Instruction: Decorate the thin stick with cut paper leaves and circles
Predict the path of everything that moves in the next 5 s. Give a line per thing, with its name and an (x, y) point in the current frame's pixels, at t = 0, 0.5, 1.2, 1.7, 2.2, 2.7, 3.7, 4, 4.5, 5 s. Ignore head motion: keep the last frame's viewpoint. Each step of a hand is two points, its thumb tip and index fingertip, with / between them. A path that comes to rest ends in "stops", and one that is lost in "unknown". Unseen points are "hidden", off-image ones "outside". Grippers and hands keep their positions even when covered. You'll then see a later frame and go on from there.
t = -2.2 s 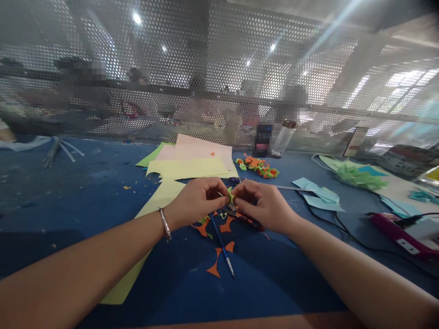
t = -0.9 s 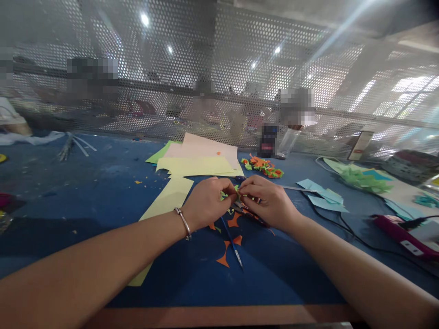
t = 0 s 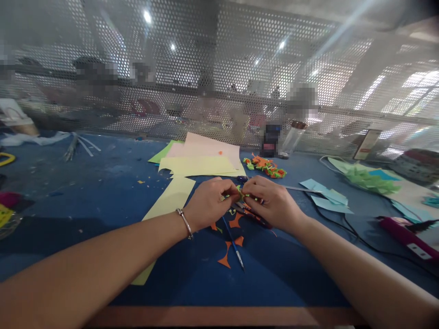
small light green folded paper flower: (241, 193) (236, 188) (236, 191) (236, 192) (224, 175) (214, 166) (224, 167) (223, 165) (225, 167) (226, 169)
blue hot glue gun: (242, 180) (242, 180) (242, 180) (242, 180) (253, 180) (260, 179) (301, 138) (286, 146) (265, 166) (264, 167)
left hand: (237, 196)/(237, 199) (233, 194)/(236, 197) (233, 195)/(233, 200) (232, 195)/(232, 199) (221, 176)/(220, 176) (213, 168)/(212, 168) (226, 169)/(220, 169) (227, 166)/(219, 166) (226, 170)/(221, 168) (227, 172)/(222, 170)
right hand: (248, 197)/(242, 200) (247, 194)/(240, 199) (247, 195)/(239, 200) (246, 196)/(239, 202) (258, 189)/(266, 189) (261, 184)/(267, 185) (297, 146)/(291, 154) (275, 163)/(273, 166) (260, 183)/(261, 185) (259, 183)/(256, 183)

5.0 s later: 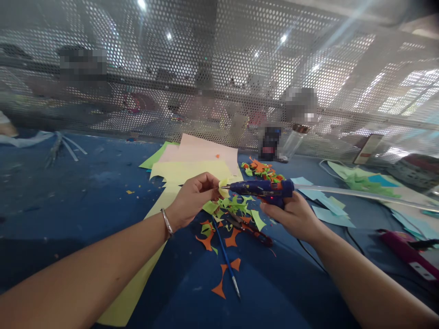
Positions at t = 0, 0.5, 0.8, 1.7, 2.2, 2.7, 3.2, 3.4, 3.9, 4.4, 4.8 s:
small light green folded paper flower: (224, 188) (224, 189) (223, 189) (222, 186) (214, 174) (217, 176) (225, 181) (230, 181) (223, 188) (233, 197) (236, 200)
blue hot glue gun: (266, 189) (266, 190) (266, 190) (268, 188) (263, 186) (258, 192) (253, 194) (253, 190) stops
left hand: (225, 192)/(219, 189) (226, 192)/(219, 189) (225, 193)/(219, 190) (223, 187)/(217, 185) (216, 179)/(209, 176) (217, 181)/(213, 179) (224, 185)/(221, 183) (228, 184)/(224, 182) (222, 191)/(219, 189) (228, 200)/(227, 200) (230, 203)/(228, 204)
right hand: (260, 204)/(257, 203) (260, 203)/(257, 203) (260, 204)/(259, 206) (256, 201)/(262, 208) (257, 190)/(265, 204) (258, 194)/(273, 210) (258, 197)/(266, 204) (247, 216)/(245, 216) (238, 225)/(232, 228) (251, 204)/(247, 205) (249, 205)/(246, 205)

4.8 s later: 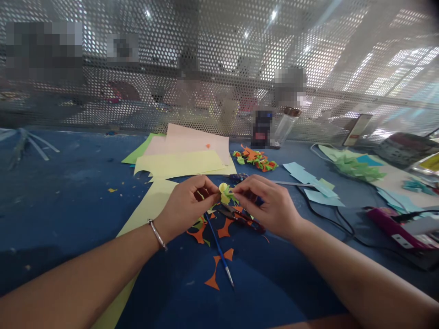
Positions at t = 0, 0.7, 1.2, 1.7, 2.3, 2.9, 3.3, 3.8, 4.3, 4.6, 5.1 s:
small light green folded paper flower: (224, 192) (225, 194) (225, 193) (225, 194) (221, 191) (231, 179) (248, 164) (263, 164) stops
green paper offcut: (192, 204) (192, 204) (192, 204) (192, 204) (192, 204) (192, 204) (192, 204) (192, 204) (191, 195) (189, 196) (179, 177)
left hand: (218, 195)/(216, 197) (218, 197)/(217, 199) (218, 197)/(217, 201) (216, 199)/(216, 203) (214, 194)/(213, 195) (211, 191)/(210, 195) (206, 189)/(205, 192) (191, 179)/(195, 179) (183, 193)/(190, 183) (187, 199)/(193, 184) (180, 176)/(181, 181)
right hand: (238, 196)/(235, 197) (236, 199)/(232, 200) (233, 199)/(231, 193) (232, 199)/(230, 197) (231, 199)/(230, 190) (242, 182)/(242, 183) (253, 166)/(255, 169) (267, 163)/(268, 166) (269, 165)/(268, 168) (269, 164)/(271, 167) (269, 165)/(267, 169)

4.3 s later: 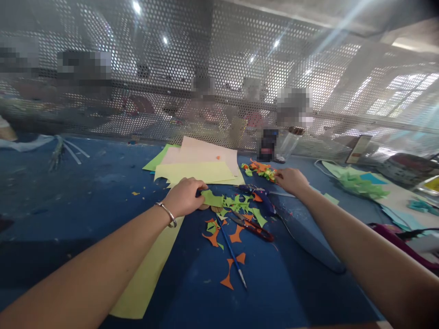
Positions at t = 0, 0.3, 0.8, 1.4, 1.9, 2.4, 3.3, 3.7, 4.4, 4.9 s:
small light green folded paper flower: (271, 175) (272, 175) (272, 175) (255, 182) stops
green paper offcut: (212, 198) (211, 199) (207, 182) (199, 174) (206, 176) (223, 185) (221, 175) (218, 173) (224, 176) (231, 176)
small brown disc template: (217, 209) (217, 209) (217, 209) (217, 209) (215, 205) (225, 189) (217, 184) (214, 182) (222, 185) (229, 187)
dark red thread snips: (252, 227) (252, 227) (252, 227) (252, 227) (252, 227) (252, 227) (252, 227) (239, 218) (245, 211) (239, 209)
left hand: (201, 197)/(206, 190) (204, 203)/(209, 190) (201, 182)/(201, 186) (197, 175)/(193, 179) (207, 184)/(208, 180) (222, 193)/(229, 191) (219, 184)/(221, 181) (216, 181)/(218, 178) (225, 185)/(227, 181) (232, 187)/(234, 181)
right hand: (276, 177)/(275, 180) (277, 176)/(278, 179) (277, 177)/(275, 180) (263, 180)/(262, 183) (217, 204)/(221, 207) (232, 183)/(232, 190) (231, 189)/(233, 185) (246, 226)/(250, 225) (250, 200)/(253, 204) (240, 192)/(243, 195)

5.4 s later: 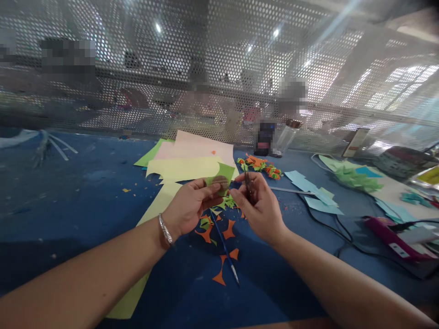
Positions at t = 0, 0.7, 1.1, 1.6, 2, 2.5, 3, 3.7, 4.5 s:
green paper offcut: (222, 175) (224, 183) (222, 180) (214, 171) (220, 173) (225, 175) (225, 175) (227, 177) (228, 178)
dark red thread snips: (249, 186) (241, 190) (241, 189) (242, 186) (236, 184) (238, 184) (238, 184) (238, 186) (238, 190)
left hand: (222, 186)/(224, 180) (221, 186)/(226, 186) (228, 188)/(228, 188) (218, 180)/(218, 175) (226, 183)/(225, 179) (228, 187)/(228, 182) stops
right hand: (233, 191)/(237, 182) (230, 199)/(231, 186) (231, 198)/(232, 186) (231, 190)/(231, 188) (232, 189)/(240, 203) (235, 189)/(244, 204) (237, 189)/(246, 206) stops

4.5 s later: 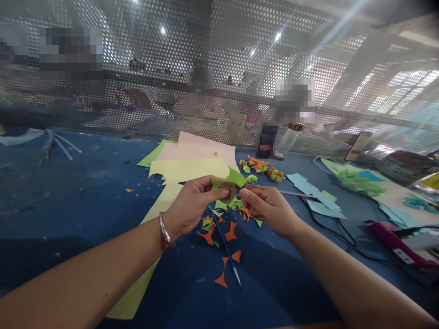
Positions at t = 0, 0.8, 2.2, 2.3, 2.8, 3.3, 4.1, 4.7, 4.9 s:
green paper offcut: (232, 179) (232, 180) (226, 186) (226, 186) (229, 188) (220, 183) (222, 187) (221, 176) (222, 176)
small brown disc template: (228, 192) (229, 192) (227, 192) (227, 193) (226, 195) (218, 189) (225, 195) (218, 183) (220, 184)
left hand: (233, 191)/(234, 184) (232, 191)/(233, 185) (232, 195)/(227, 172) (233, 195)/(228, 172) (231, 199)/(232, 172) (225, 191)/(217, 168) (233, 198)/(224, 177) (225, 183)/(226, 181) (227, 184)/(228, 182)
right hand: (241, 191)/(249, 210) (241, 193)/(251, 209) (237, 195)/(252, 209) (237, 195)/(251, 210) (238, 198)/(251, 212) (235, 198)/(250, 206) (232, 197)/(238, 201) (236, 192)/(236, 205) (237, 191)/(236, 207)

